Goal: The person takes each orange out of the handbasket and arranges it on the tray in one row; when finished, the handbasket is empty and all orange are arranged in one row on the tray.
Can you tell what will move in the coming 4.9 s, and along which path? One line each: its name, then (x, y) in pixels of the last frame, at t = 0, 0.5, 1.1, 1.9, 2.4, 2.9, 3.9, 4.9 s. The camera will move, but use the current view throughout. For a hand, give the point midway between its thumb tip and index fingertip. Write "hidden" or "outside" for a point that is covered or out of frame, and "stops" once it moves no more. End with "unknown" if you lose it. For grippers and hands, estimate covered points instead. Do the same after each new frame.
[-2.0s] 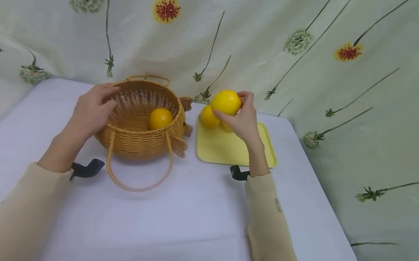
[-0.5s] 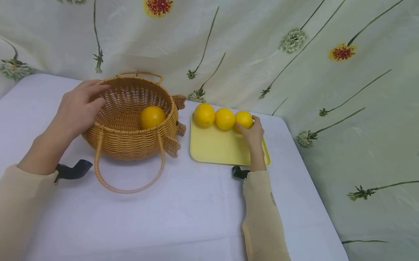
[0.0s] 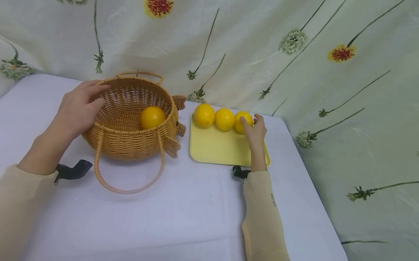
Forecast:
deep-colored orange: (153, 118) (153, 118) (153, 118) (153, 118) (153, 118) (135, 121) (121, 127) (119, 120)
right hand: (241, 115) (232, 107) (203, 103) (157, 90) (137, 95) (123, 113) (111, 125) (107, 120)

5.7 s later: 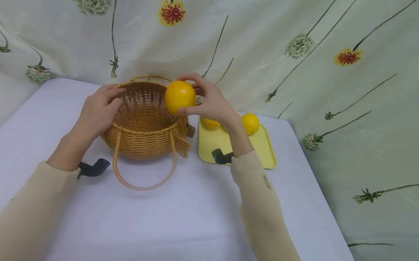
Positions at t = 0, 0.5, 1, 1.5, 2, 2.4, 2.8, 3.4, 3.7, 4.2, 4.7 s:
deep-colored orange: (180, 97) (209, 106) (244, 116) (273, 119) (268, 127) (266, 126) stops
wicker handbasket: (144, 121) (144, 121) (144, 121) (144, 121) (144, 121) (144, 121) (143, 120) (138, 124) (138, 123) (143, 118) (136, 115)
left hand: (114, 92) (116, 92) (116, 92) (116, 93) (116, 92) (112, 93) (110, 100) (115, 113) (110, 119) (124, 138) (136, 134)
right hand: (170, 97) (200, 102) (235, 111) (265, 115) (261, 125) (260, 124) (260, 124) (259, 124) (259, 122) (258, 115) (259, 113)

